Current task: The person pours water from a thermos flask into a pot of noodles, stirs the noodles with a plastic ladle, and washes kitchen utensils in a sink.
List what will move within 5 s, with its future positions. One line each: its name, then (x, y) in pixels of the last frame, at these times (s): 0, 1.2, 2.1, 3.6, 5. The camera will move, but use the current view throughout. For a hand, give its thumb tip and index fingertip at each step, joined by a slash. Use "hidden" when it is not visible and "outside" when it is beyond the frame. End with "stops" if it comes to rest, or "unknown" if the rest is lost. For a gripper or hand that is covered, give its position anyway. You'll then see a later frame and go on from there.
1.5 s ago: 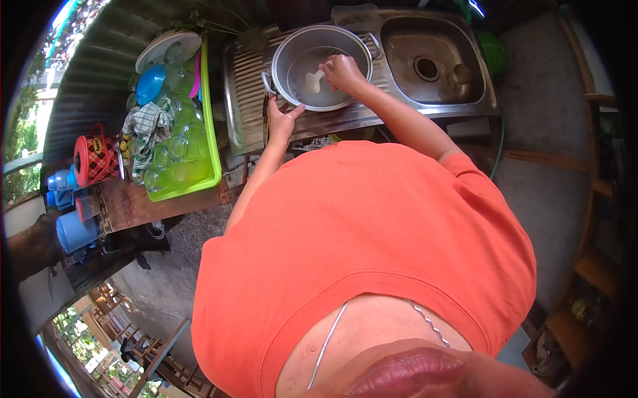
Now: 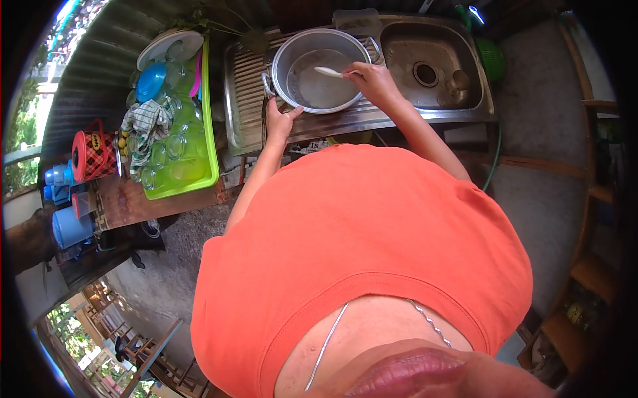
white plastic rice ladle: (331, 73) (337, 85) (328, 91) (317, 88) (321, 83)
black-handled metal utensil: (264, 114) (264, 114) (262, 100) (248, 111) (248, 111)
left hand: (300, 107)/(277, 93) (302, 106)/(282, 88) (264, 122)/(266, 105) (289, 118)/(290, 104) (298, 89)/(299, 90)
right hand: (348, 75)/(348, 73) (349, 82)/(351, 80) (336, 91)/(337, 90) (328, 73)/(331, 77) (337, 65)/(337, 70)

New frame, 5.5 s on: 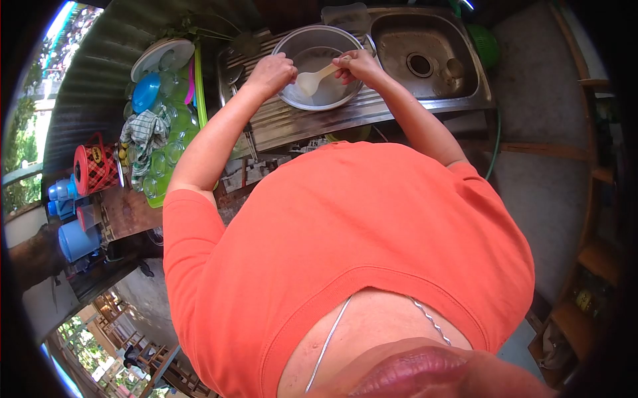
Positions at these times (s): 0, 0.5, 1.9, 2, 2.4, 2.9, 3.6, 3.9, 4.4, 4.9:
white plastic rice ladle: (315, 79) (338, 57) (344, 71) (350, 79) (355, 74) (347, 58) (291, 70) (275, 82) (247, 74) (270, 56)
left hand: (291, 78)/(290, 79) (298, 52)/(298, 51) (294, 109)/(289, 100) (297, 109)/(290, 99) (305, 108)/(295, 97) (301, 109)/(294, 99) (297, 106)/(306, 94) (300, 105)/(309, 101) (274, 84)/(279, 79) (299, 67)/(302, 64)
right hand: (334, 60)/(335, 64) (355, 45)/(356, 47) (361, 79)/(362, 77) (366, 81)/(366, 79) (374, 81)/(374, 78) (380, 71)/(373, 69) (310, 116)/(307, 112) (310, 133)/(309, 127) (446, 80)/(446, 79) (447, 77)/(447, 82)

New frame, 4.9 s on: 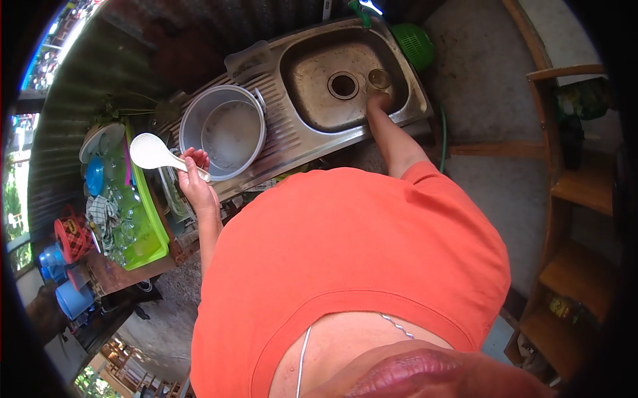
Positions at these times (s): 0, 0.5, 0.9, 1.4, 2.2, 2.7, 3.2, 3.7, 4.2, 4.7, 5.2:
white plastic rice ladle: (161, 155) (168, 115) outside outside (395, 4) (392, 8) outside outside outside (393, 11) (152, 52)
clear glass mug: (377, 80) (371, 74) (358, 54) (363, 51) (361, 45) (359, 45) (358, 49) (362, 49) (370, 47) (371, 89) (297, 27)
left hand: (186, 158)/(191, 150) (199, 126)/(204, 119) (330, 14)/(326, 11) (376, 15)/(372, 7) (380, 19)/(372, 4) (387, 18)/(374, 2) (389, 2)/outside (377, 4)/outside (374, 8)/outside (370, 14)/(379, 6) (163, 80)/(174, 73)
right hand: (375, 92)/(377, 96) (367, 68)/(372, 64) (362, 54)/(362, 60) (368, 48)/(368, 56) (368, 51)/(370, 56) (366, 52)/(366, 56) (366, 56)/(367, 59) (366, 56)/(365, 60) (368, 62)/(373, 60) (363, 78)/(370, 73) (315, 22)/(317, 27)

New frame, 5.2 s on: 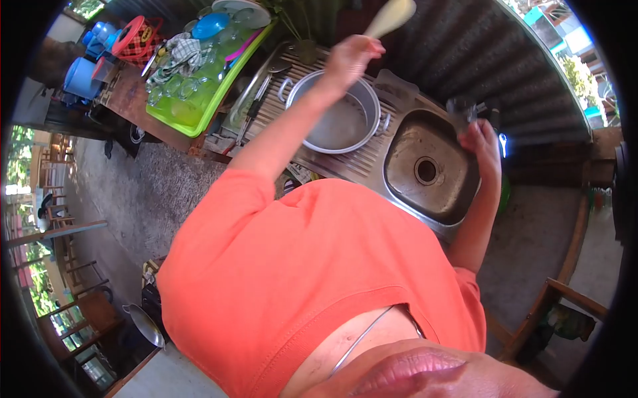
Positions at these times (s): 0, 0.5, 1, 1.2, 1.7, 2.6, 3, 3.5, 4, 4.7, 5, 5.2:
white plastic rice ladle: (387, 20) (218, 94) (214, 104) (210, 103) (210, 96) (320, 79) (129, 94) (134, 62) (146, 56) (127, 46) (282, 76) (380, 129)
clear glass mug: (461, 113) (296, 52) (276, 63) (276, 65) (279, 58) hidden hidden (254, 60) (254, 60) hidden hidden hidden
metal citrus squeezer: (152, 63) (152, 63) (152, 63) (152, 63) (152, 63) (152, 63) (152, 63) (152, 63) (152, 54) (155, 26) (349, 84) (424, 146)
left hand: (372, 44)/(379, 48) (212, 115)/(222, 117) (208, 122)/(217, 128) (203, 120)/(212, 125) (203, 114)/(211, 118) (318, 113)/(316, 107) (153, 88)/(151, 102) (140, 70)/(137, 76) (148, 66)/(145, 70) (142, 51)/(134, 64) (304, 109)/(282, 115) (382, 164)/(359, 163)
right hand: (473, 123)/(470, 127) (290, 55)/(295, 52) (288, 80)/(286, 75) (282, 78)/(282, 76) (276, 72)/(277, 69) (357, 132)/(365, 126) (362, 103)/(353, 97) (236, 82)/(233, 78) (221, 83)/(218, 82) (225, 74)/(219, 71) (320, 91)/(328, 88) (399, 148)/(401, 151)

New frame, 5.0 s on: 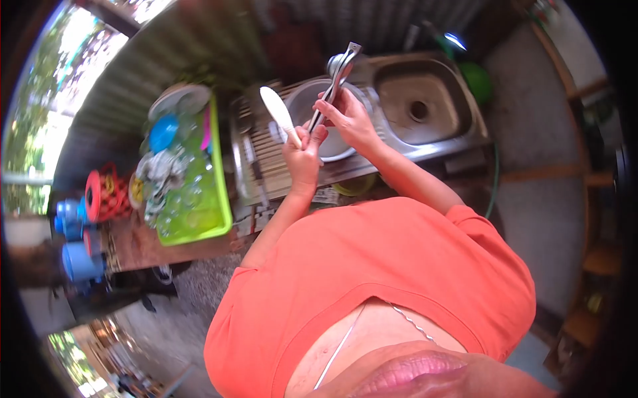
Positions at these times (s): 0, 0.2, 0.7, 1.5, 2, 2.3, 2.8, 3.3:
white plastic rice ladle: (280, 114) (384, 98) (421, 90) (419, 78) (420, 75) (420, 75) (424, 75) (429, 70)
metal citrus squeezer: (336, 83) (419, 87) (441, 93) (445, 85) (447, 78) (446, 78) (444, 80) (438, 75)
left hand: (320, 127)/(306, 146) (406, 123)/(390, 136) (424, 111)/(417, 116) (422, 100)/(418, 99) (426, 96)/(421, 95) (426, 96)/(421, 95) (429, 97)/(425, 97) (426, 90)/(426, 89)
right hand: (321, 103)/(322, 98) (407, 101)/(407, 104) (450, 111)/(453, 119) (453, 42)/(451, 37) (455, 44)/(448, 37) (459, 44)/(453, 39) (457, 59)/(458, 56) (442, 80)/(438, 76)

